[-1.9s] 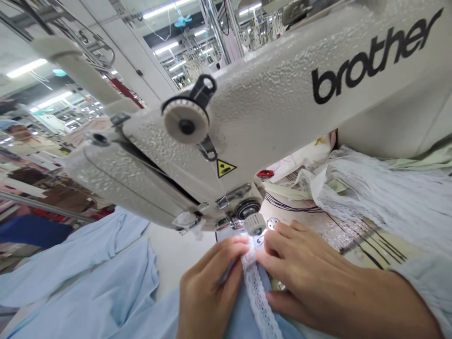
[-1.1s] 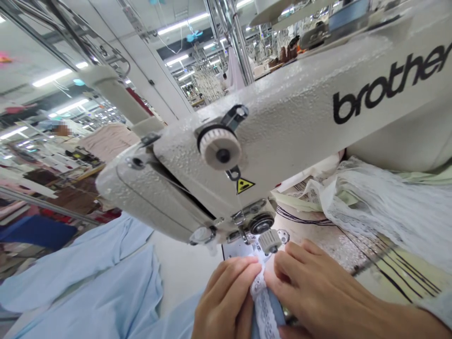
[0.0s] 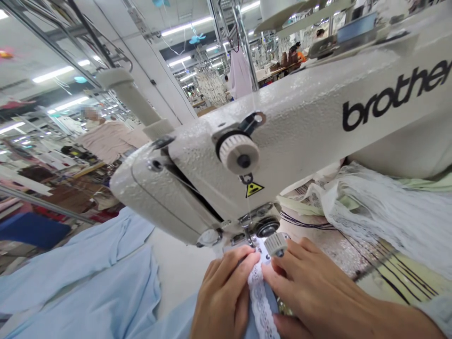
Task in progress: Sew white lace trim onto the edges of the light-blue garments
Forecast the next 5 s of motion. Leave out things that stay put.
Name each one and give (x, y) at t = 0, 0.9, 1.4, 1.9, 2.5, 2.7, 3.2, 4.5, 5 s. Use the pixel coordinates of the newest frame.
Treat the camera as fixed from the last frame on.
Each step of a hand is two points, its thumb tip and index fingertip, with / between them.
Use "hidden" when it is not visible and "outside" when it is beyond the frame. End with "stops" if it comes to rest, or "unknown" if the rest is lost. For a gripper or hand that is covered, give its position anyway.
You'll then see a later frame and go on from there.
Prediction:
light-blue garment: (250, 326) (252, 327) (246, 333) (223, 308) (221, 312) (216, 310) (223, 322) outside outside
white lace strip: (260, 301) (263, 306) (262, 299) (264, 311) (269, 315) (267, 313) (267, 295) (272, 321) (271, 336)
left hand: (245, 276)/(260, 256) (247, 284)/(263, 268) (247, 273)/(261, 258) (249, 316)/(263, 301) (253, 315)/(272, 298) (253, 310)/(271, 294) (254, 289)/(268, 274) unknown
right hand: (273, 309)/(270, 281) (278, 315)/(275, 289) (278, 314)/(278, 293) outside/(283, 317) (288, 334)/(294, 316) (289, 326)/(292, 312) (292, 328)/(288, 305) outside outside

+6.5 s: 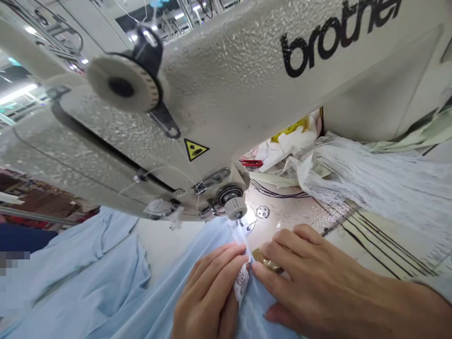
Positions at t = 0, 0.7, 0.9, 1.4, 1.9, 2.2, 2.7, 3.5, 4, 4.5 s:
light-blue garment: (194, 282) (182, 284) (185, 278) (179, 283) (186, 273) (183, 277) (179, 275) (174, 278) (179, 274) (177, 278)
white lace strip: (242, 275) (239, 263) (246, 267) (239, 255) (245, 273) (246, 274) (245, 267) (240, 258) (244, 267) (246, 267)
left hand: (232, 279)/(248, 261) (233, 263)/(245, 250) (235, 272)/(250, 255) (234, 257)/(247, 242) unknown
right hand: (267, 302)/(264, 270) (264, 281)/(261, 263) (267, 285)/(264, 266) (256, 272)/(258, 253) (268, 279)/(263, 269) (267, 279)/(265, 268) (273, 273)/(268, 273) (262, 259)/(258, 254) (276, 269)/(269, 270) (274, 267)/(269, 271)

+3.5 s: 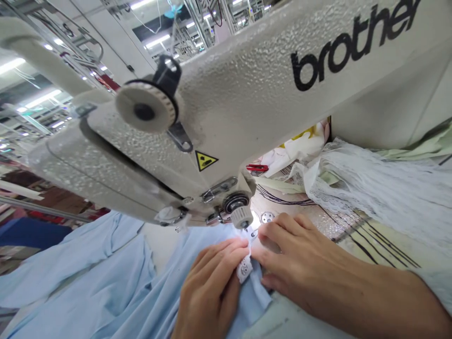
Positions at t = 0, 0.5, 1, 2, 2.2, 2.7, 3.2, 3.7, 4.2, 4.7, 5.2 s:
light-blue garment: (180, 282) (185, 279) (182, 283) (167, 293) (168, 293) (174, 285) (179, 271) (172, 275) (170, 282) stops
white lace strip: (245, 266) (248, 275) (251, 275) (239, 260) (244, 264) (247, 266) (247, 261) (244, 257) (244, 252) (243, 248) (244, 244)
left hand: (237, 269)/(251, 254) (239, 287)/(252, 269) (237, 286)/(255, 269) (234, 270)/(246, 256) (235, 269)/(247, 260) (232, 271)/(247, 260) (235, 272)/(248, 260) (234, 265)/(244, 253) (237, 262)/(249, 253) stops
right hand: (267, 267)/(263, 263) (282, 279)/(274, 280) (280, 278)/(274, 281) (266, 274)/(262, 265) (270, 287)/(262, 282) (267, 301)/(263, 276) (267, 297)/(264, 275) (263, 298)/(256, 267) (263, 298)/(256, 270) (260, 302)/(254, 268) (266, 293)/(260, 283)

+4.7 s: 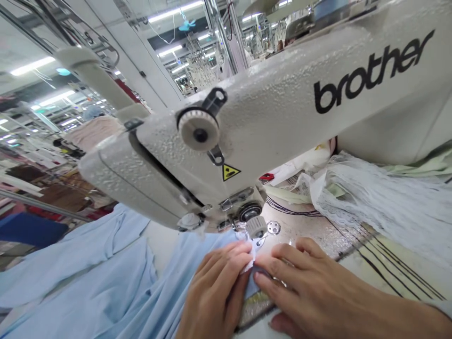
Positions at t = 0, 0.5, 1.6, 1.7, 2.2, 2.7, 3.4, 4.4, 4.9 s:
light-blue garment: (175, 284) (176, 288) (175, 286) (176, 286) (176, 287) (177, 285) (168, 289) (174, 282) (175, 285)
white lace strip: (249, 256) (251, 253) (252, 250) (253, 250) (252, 248) (252, 244) hidden hidden hidden
left hand: (242, 271)/(254, 261) (245, 269)/(255, 261) (245, 266)/(255, 259) (245, 267)/(255, 259) (245, 267)/(255, 260) (245, 264)/(256, 258) (240, 255)/(249, 250) (242, 257)/(252, 253) (243, 260)/(253, 252)
right hand: (266, 314)/(260, 278) (273, 305)/(266, 294) (281, 282)/(266, 269) (276, 285)/(267, 266) (272, 283)/(270, 267) (269, 279)/(270, 268) (265, 265)/(266, 263) (269, 262)/(272, 268) (275, 263)/(274, 271)

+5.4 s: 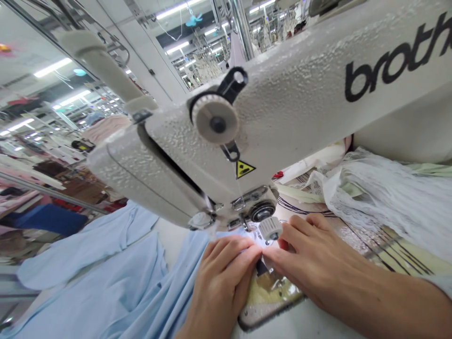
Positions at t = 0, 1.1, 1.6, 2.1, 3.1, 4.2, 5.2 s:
light-blue garment: (180, 282) (165, 311) outside (249, 315) (239, 308) (226, 287) (214, 286)
white lace strip: hidden (207, 222) (239, 321) (264, 304) (268, 296) (275, 283) (260, 245)
left hand: (252, 257)/(264, 251) (237, 246)/(243, 237) outside/(230, 312) (250, 307)/(257, 280) (254, 269)/(260, 246) (240, 303)/(241, 269) (221, 227)/(215, 253)
right hand: (285, 263)/(279, 263) (280, 266)/(272, 266) outside/(264, 338) (270, 317)/(267, 294) (267, 297)/(263, 257) (274, 309)/(273, 272) (269, 293)/(272, 265)

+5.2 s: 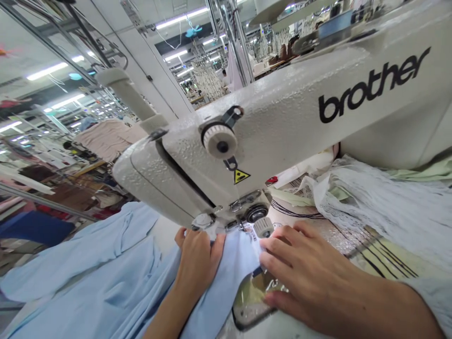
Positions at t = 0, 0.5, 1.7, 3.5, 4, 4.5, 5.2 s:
light-blue garment: (212, 287) (176, 289) (160, 290) outside outside outside (272, 338)
left hand: (219, 231)/(213, 256) (248, 261)/(257, 260) (234, 237)/(237, 251) outside unknown
right hand: (264, 291)/(267, 266) (265, 283)/(259, 256) (266, 281)/(260, 263) outside outside (272, 288)/(260, 298) (270, 301)/(261, 289)

